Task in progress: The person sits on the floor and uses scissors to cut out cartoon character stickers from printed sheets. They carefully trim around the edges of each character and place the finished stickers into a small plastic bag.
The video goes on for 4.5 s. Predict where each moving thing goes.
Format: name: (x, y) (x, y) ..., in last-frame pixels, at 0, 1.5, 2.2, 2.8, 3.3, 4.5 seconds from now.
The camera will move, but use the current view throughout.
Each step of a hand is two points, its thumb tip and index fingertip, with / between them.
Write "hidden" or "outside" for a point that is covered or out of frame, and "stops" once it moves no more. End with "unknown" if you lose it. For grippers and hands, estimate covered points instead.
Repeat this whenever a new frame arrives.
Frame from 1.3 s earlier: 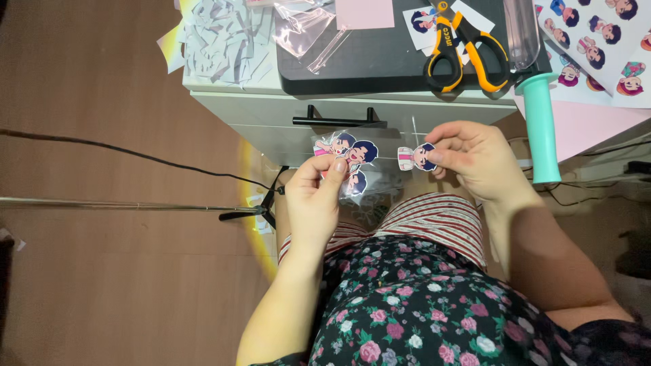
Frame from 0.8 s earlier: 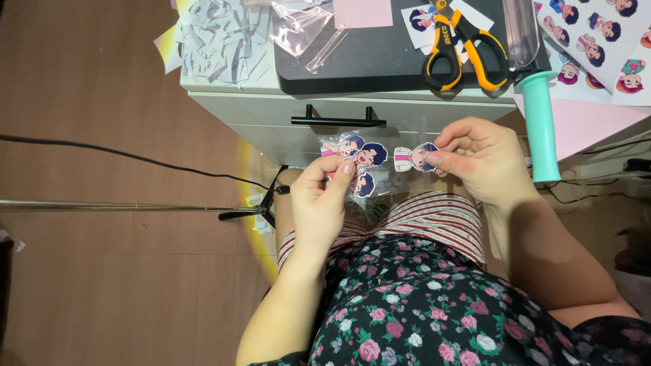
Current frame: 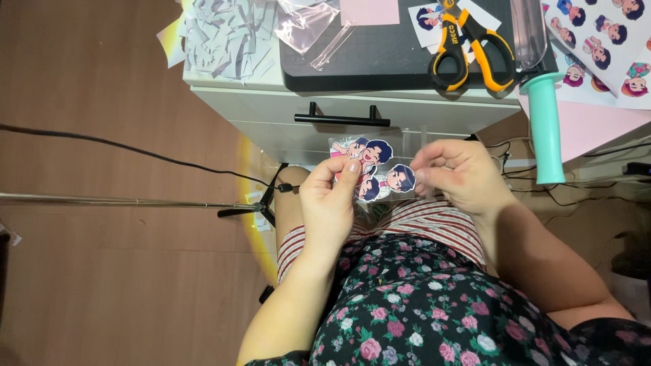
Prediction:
clear plastic bag of stickers: (376, 168) (377, 166) (368, 157) (370, 160) (381, 166) (378, 159)
cut-out sticker of character in white and pink: (396, 180) (389, 182) (374, 172) (376, 174) (392, 180) (390, 173)
left hand: (355, 161)/(358, 161) (372, 169)/(366, 159) (353, 164)/(340, 144) (356, 165)/(345, 145) (371, 170)/(364, 150) (371, 166)/(357, 146)
right hand: (414, 176)/(414, 165) (423, 140)/(429, 142) (427, 152)/(427, 152) (442, 149)/(438, 150) (418, 152)/(427, 156) (483, 126)/(421, 149)

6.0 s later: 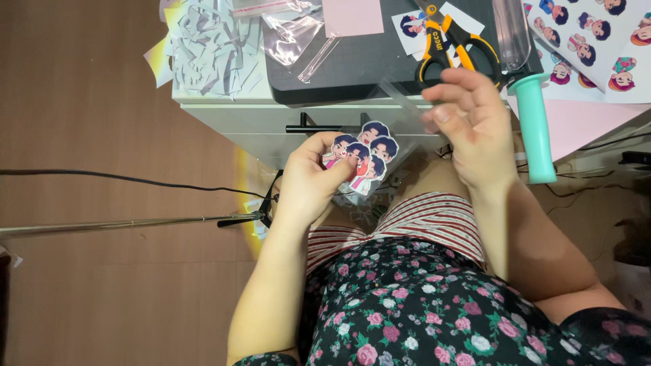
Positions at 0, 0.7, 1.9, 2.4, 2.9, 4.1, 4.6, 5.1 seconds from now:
clear plastic bag of stickers: (370, 150) (365, 156) (379, 160) (388, 161) (387, 160) (367, 135) (367, 59) (358, 33)
orange and black scissors: (447, 43) (447, 43) (447, 43) (447, 43) (447, 43) (447, 43) (440, 43) (465, 48)
left hand: (354, 158)/(346, 138) (349, 151)/(321, 120) (363, 155)/(334, 123) (366, 157)/(338, 122) (366, 159)/(338, 123) (347, 133)/(320, 100) (327, 49)/outside (359, 71)/(359, 64)
right hand: (436, 106)/(449, 72) (410, 168)/(406, 160) (394, 174)/(398, 162) (399, 171)/(408, 168) (409, 153)/(404, 138) (432, 118)/(432, 115) (439, 71)/(459, 32) (470, 68)/(486, 35)

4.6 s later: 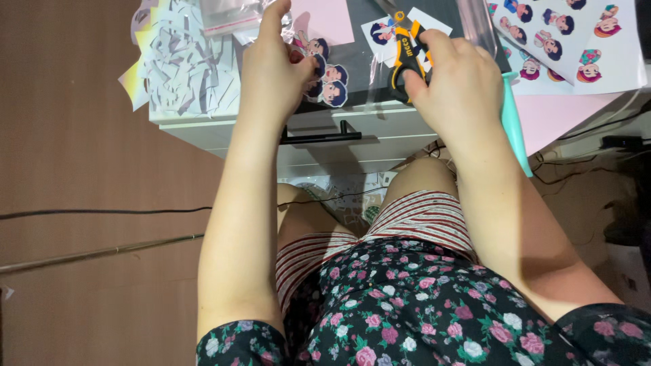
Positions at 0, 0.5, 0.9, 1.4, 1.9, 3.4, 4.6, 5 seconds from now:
clear plastic bag of stickers: (331, 76) (319, 54) (312, 79) stops
orange and black scissors: (410, 49) (431, 53) (445, 135) (466, 149) (440, 163) (401, 196) (403, 198) (405, 202)
paper square with blue-jacket character sticker: (381, 33) (381, 33) (396, 32) (406, 24) (401, 138) (369, 153) (371, 159) (378, 172)
left hand: (301, 64)/(290, 9) (334, 82)/(333, 76) (382, 40)/(363, 15) (381, 30)/(386, 29) (384, 136)/(388, 126) (351, 150)/(328, 118) (352, 158)/(329, 129) (377, 185)/(349, 140)
right hand: (411, 76)/(427, 37) (437, 74)/(451, 40) (445, 185)/(417, 133) (429, 200)/(435, 150) (427, 203)/(414, 146) (401, 255)/(385, 183) (385, 236)/(385, 206) (394, 253)/(385, 195)

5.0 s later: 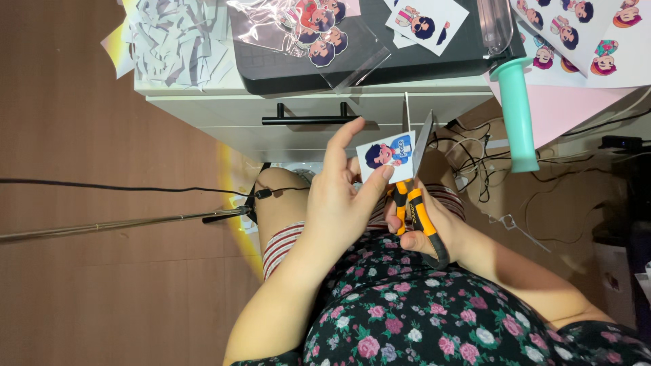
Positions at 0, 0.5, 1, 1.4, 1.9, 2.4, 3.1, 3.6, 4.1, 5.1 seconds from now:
orange and black scissors: (411, 190) (413, 193) (413, 193) (416, 196) (416, 195) (416, 195) (414, 192) (412, 196) (411, 199) (407, 204)
paper square with blue-jacket character sticker: (388, 157) (390, 161) (383, 160) (389, 166) (389, 166) (387, 166) (384, 170) (372, 161) (372, 156) (374, 164)
left hand: (385, 171)/(357, 121) (388, 175)/(364, 128) (378, 170)/(357, 126) (382, 174)/(359, 122) (386, 178)/(364, 125) (382, 182)/(359, 127) (372, 181)/(350, 125) (356, 170)/(326, 117) (353, 156)/(323, 105) (361, 160)/(330, 98)
right hand: (397, 243)/(388, 182) (396, 242)/(398, 167) (400, 237)/(392, 190) (407, 247)/(389, 176) (406, 241)/(395, 170) (403, 234)/(396, 181) (410, 247)/(394, 174) (405, 256)/(391, 201) (404, 253)/(392, 204) (404, 257)/(389, 217)

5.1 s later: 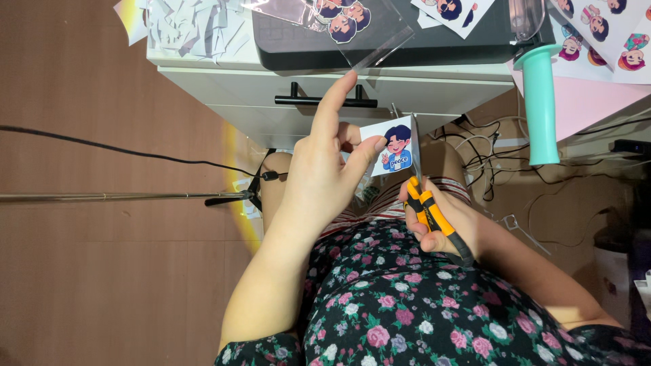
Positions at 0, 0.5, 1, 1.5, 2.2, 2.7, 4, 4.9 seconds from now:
orange and black scissors: (419, 191) (419, 196) (418, 199) (418, 200) (423, 193) (432, 188) (432, 187) (429, 192)
paper square with blue-jacket character sticker: (391, 146) (394, 152) (397, 156) (402, 156) (405, 153) (415, 154) (416, 151) (409, 161)
left hand: (378, 141)/(350, 74) (381, 144)/(360, 69) (387, 145)/(370, 66) (394, 141)/(376, 66) (394, 141)/(380, 81) (398, 155)/(392, 109) (390, 153)/(396, 132) (389, 144)/(398, 137)
right hand: (414, 244)/(399, 205) (424, 253)/(395, 202) (420, 254)/(400, 211) (435, 262)/(395, 210) (449, 252)/(399, 208) (461, 250)/(400, 199) (432, 238)/(407, 189) (439, 253)/(406, 192)

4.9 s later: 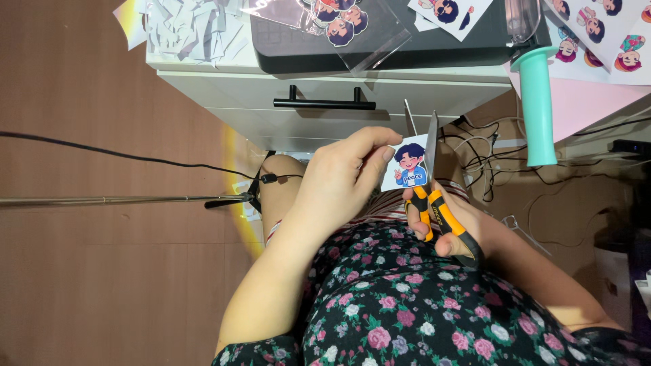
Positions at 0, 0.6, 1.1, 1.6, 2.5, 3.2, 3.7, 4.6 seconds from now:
paper square with blue-jacket character sticker: (407, 163) (419, 163) (417, 162) (408, 168) (412, 165) (389, 156) (394, 159) (393, 150)
left hand: (387, 146)/(395, 139) (394, 169)/(396, 149) (395, 162)/(393, 146) (388, 155)/(394, 142) (391, 174)/(390, 124) (373, 137)/(365, 94) (381, 139)/(375, 88) (383, 164)/(375, 109)
right hand: (438, 254)/(405, 193) (443, 246)/(403, 193) (442, 245)/(409, 190) (436, 252)/(405, 183) (436, 241)/(416, 204) (432, 252)/(405, 190) (439, 260)/(402, 201) (427, 245)/(407, 199)

